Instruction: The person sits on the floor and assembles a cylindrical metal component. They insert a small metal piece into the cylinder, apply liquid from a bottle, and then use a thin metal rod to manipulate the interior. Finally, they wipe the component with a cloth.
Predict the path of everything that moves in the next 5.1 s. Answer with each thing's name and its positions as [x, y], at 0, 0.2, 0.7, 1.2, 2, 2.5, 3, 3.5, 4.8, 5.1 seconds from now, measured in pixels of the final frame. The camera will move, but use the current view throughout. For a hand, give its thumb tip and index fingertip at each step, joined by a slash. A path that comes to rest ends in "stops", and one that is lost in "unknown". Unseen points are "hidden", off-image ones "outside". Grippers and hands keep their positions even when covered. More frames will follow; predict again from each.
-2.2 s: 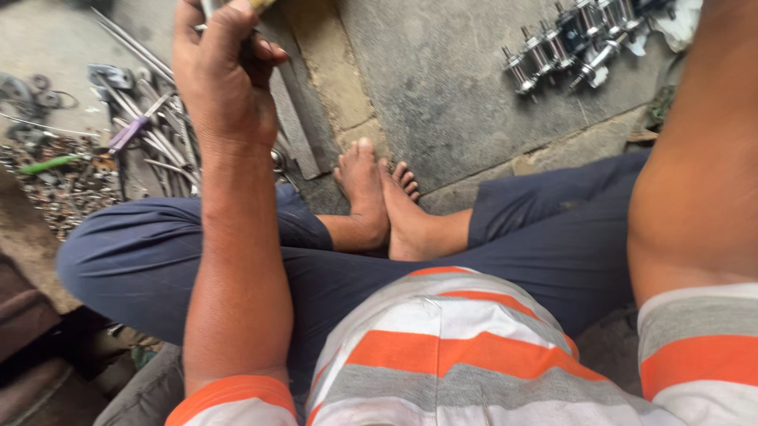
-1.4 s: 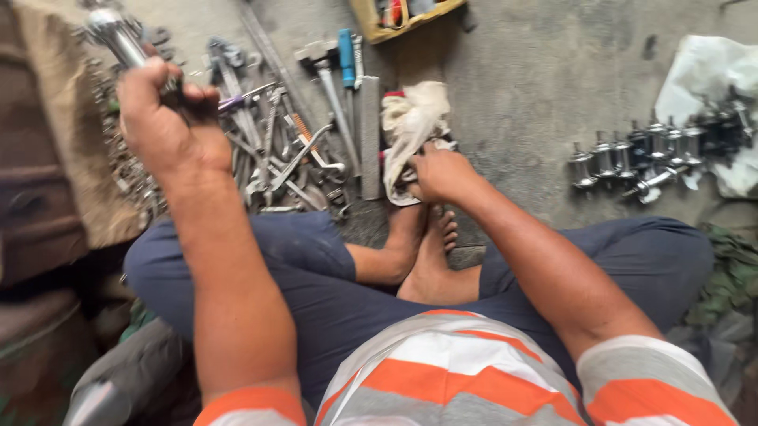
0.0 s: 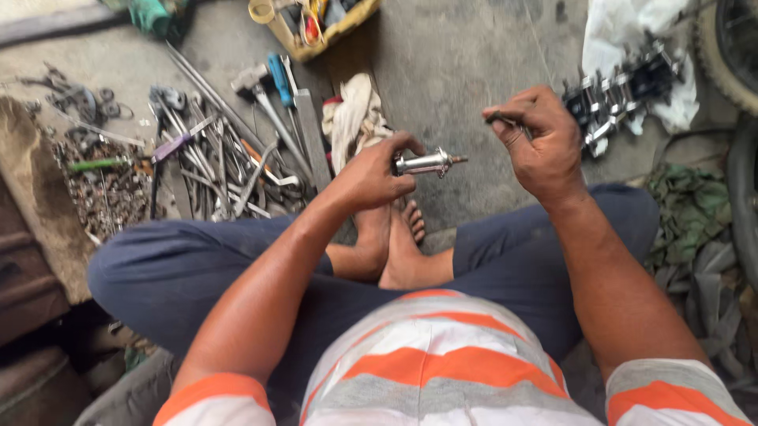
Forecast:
chrome bicycle wheel hub: [422, 163] [433, 190] [429, 209] [426, 212] [442, 218] [435, 216] [420, 215] [432, 219] [422, 225] [436, 228]
small dark sandpaper scrap: [500, 117] [462, 165] hidden hidden hidden hidden hidden hidden hidden hidden
left hand: [405, 182]/[419, 152] [417, 218]/[422, 185] [418, 225]/[413, 191] [412, 218]/[406, 197] [417, 217]/[418, 200] [415, 217]/[420, 196] [413, 230]/[421, 209] [421, 229]/[419, 210] [411, 245]/[420, 222] [410, 240]/[421, 217]
right hand: [493, 124]/[486, 114] [461, 164]/[456, 150] [439, 195]/[436, 199] [431, 217]/[433, 207] [428, 203]/[434, 207] [433, 203]/[437, 208] [429, 221]/[431, 216] [433, 214]/[437, 216] [421, 224]/[428, 223] [426, 218]/[430, 220]

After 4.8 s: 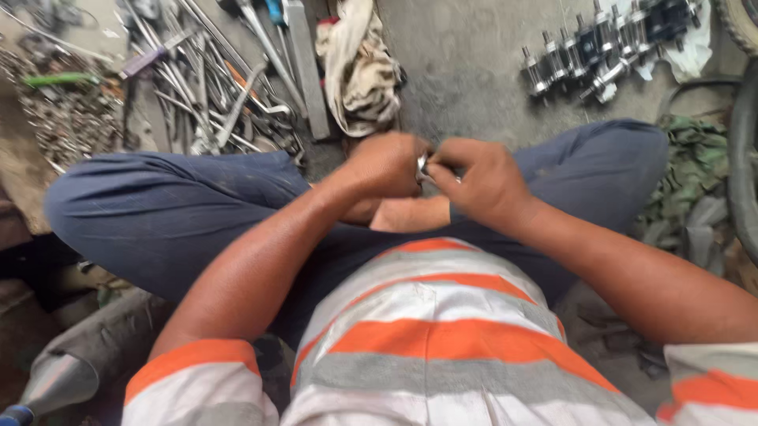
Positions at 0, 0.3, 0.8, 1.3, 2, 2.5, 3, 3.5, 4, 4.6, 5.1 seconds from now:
chrome bicycle wheel hub: [431, 170] [445, 175] [434, 173] [448, 167] [436, 160] [440, 165] [443, 159] [435, 158] [437, 169] [441, 170] [454, 167]
left hand: [416, 193]/[427, 168] [415, 187]/[429, 163] [413, 198]/[418, 175] [446, 172]/[432, 140] [435, 173]/[434, 153] [432, 182]/[432, 159] [435, 169]/[427, 149] [433, 170]/[434, 153] [426, 178]/[436, 151] [430, 175]/[438, 152] [435, 161]/[435, 143]
right hand: [431, 167]/[439, 167] [437, 161]/[441, 164] [433, 172]/[436, 170] [450, 139]/[449, 146] [443, 170]/[446, 165] [446, 166]/[447, 161] [445, 158]/[450, 161] [444, 171]/[448, 166] [448, 176]/[459, 177] [450, 161]/[458, 164] [452, 148]/[458, 160]

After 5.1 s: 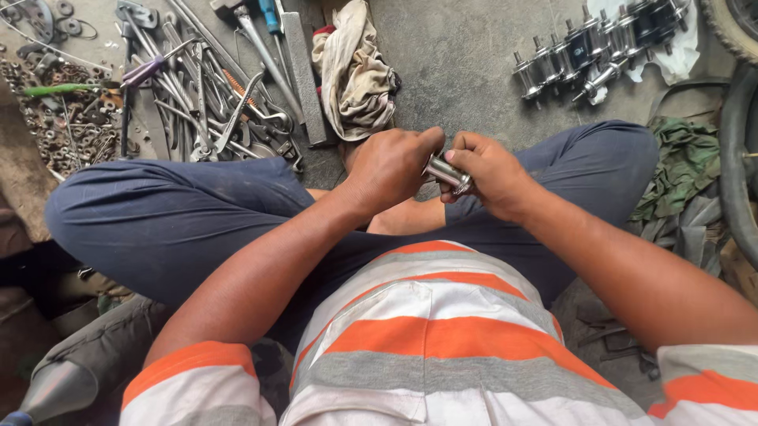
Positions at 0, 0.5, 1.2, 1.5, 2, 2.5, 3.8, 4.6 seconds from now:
chrome bicycle wheel hub: [447, 173] [438, 164] [445, 177] [441, 173] [441, 173] [433, 165] [424, 167] [441, 164]
left hand: [428, 168]/[428, 150] [435, 177]/[435, 154] [432, 165]/[431, 149] [430, 168]/[429, 150] [424, 157]/[427, 137] [424, 179]/[429, 157] [418, 174]/[424, 154] [420, 151]/[428, 124]
right hand: [444, 155]/[450, 166] [453, 174]/[459, 173] [445, 158]/[451, 166] [439, 160]/[444, 163] [446, 160]/[450, 160] [444, 181]/[445, 175] [438, 168]/[447, 171] [450, 151]/[457, 156]

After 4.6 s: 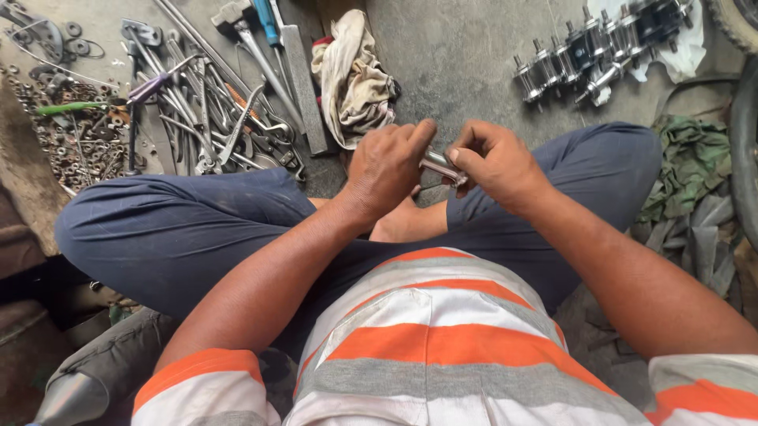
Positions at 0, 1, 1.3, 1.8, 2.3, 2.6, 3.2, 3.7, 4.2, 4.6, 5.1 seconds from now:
chrome bicycle wheel hub: [442, 167] [427, 166] [443, 181] [432, 155] [431, 119] [455, 135] [436, 178] [425, 180] [423, 181] [417, 180] [435, 187]
left hand: [421, 154]/[427, 128] [419, 174]/[424, 154] [422, 177]/[428, 160] [419, 171]/[409, 147] [433, 155]/[417, 133] [444, 176]/[440, 155] [436, 188]/[415, 158] [420, 193]/[423, 175] [417, 199]/[419, 179] [416, 194]/[416, 176] [412, 201]/[410, 179]
right hand: [451, 153]/[458, 158] [444, 168]/[449, 170] [431, 160]/[440, 167] [483, 100]/[490, 99] [446, 111]/[444, 110] [463, 120]/[460, 117] [437, 163]/[437, 166] [432, 188]/[441, 185] [433, 185]/[438, 181] [428, 186]/[433, 181] [427, 177]/[431, 175]

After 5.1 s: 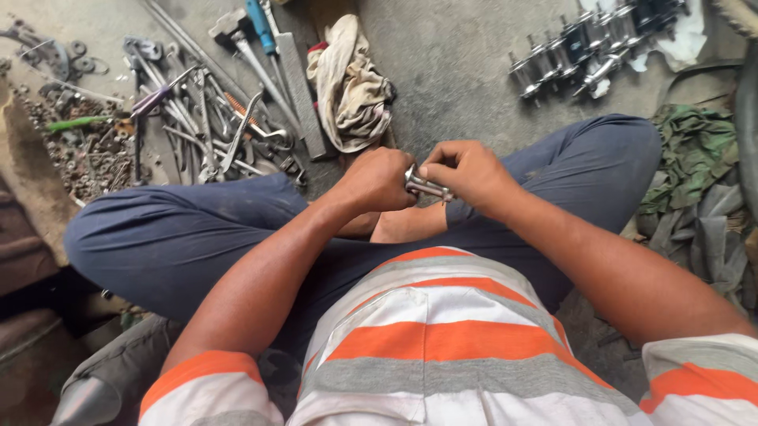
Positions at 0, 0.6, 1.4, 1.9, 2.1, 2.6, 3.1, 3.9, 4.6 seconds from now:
chrome bicycle wheel hub: [428, 186] [421, 181] [431, 188] [439, 185] [420, 186] [419, 183] [411, 185] [420, 182] [436, 169]
left hand: [407, 201]/[404, 179] [419, 187]/[412, 171] [406, 197]/[407, 181] [424, 193]/[417, 167] [421, 198]/[413, 176] [408, 197]/[407, 181] [408, 202]/[403, 189] [416, 196]/[413, 178] [419, 168]/[415, 148]
right hand: [418, 176]/[422, 174] [428, 173]/[430, 171] [422, 173]/[430, 176] [430, 168]/[432, 172] [426, 177]/[429, 176] [420, 187]/[425, 186] [419, 200]/[421, 194] [428, 183]/[430, 177] [460, 151]/[457, 149]

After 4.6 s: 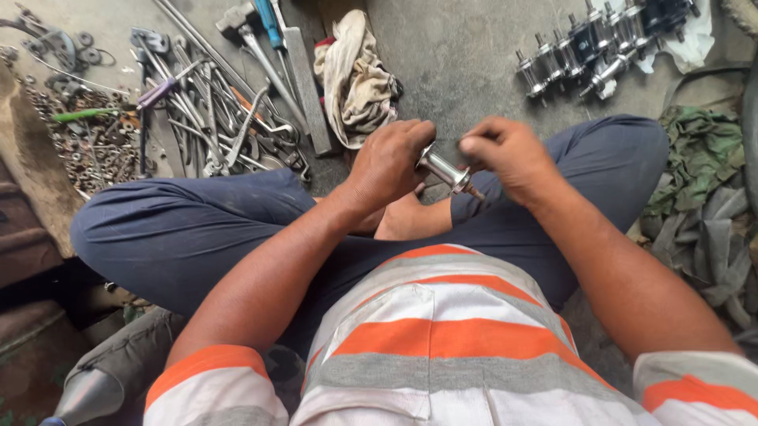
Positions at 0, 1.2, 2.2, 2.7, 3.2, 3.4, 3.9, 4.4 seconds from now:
chrome bicycle wheel hub: [443, 168] [402, 123] [403, 127] [412, 134] [413, 136] [413, 139] [428, 130] [430, 59]
left hand: [426, 166]/[422, 146] [422, 151]/[411, 145] [429, 147]/[420, 139] [428, 158]/[421, 140] [417, 152]/[404, 116] [409, 147]/[402, 116] [399, 134]/[399, 120] [236, 308]/[208, 316]
right hand: [467, 150]/[464, 148] [471, 110]/[468, 105] [472, 111]/[467, 106] [471, 89]/[472, 74] [437, 145]/[447, 132] [442, 149]/[456, 146] [461, 118]/[466, 144] [452, 40]/[461, 50]

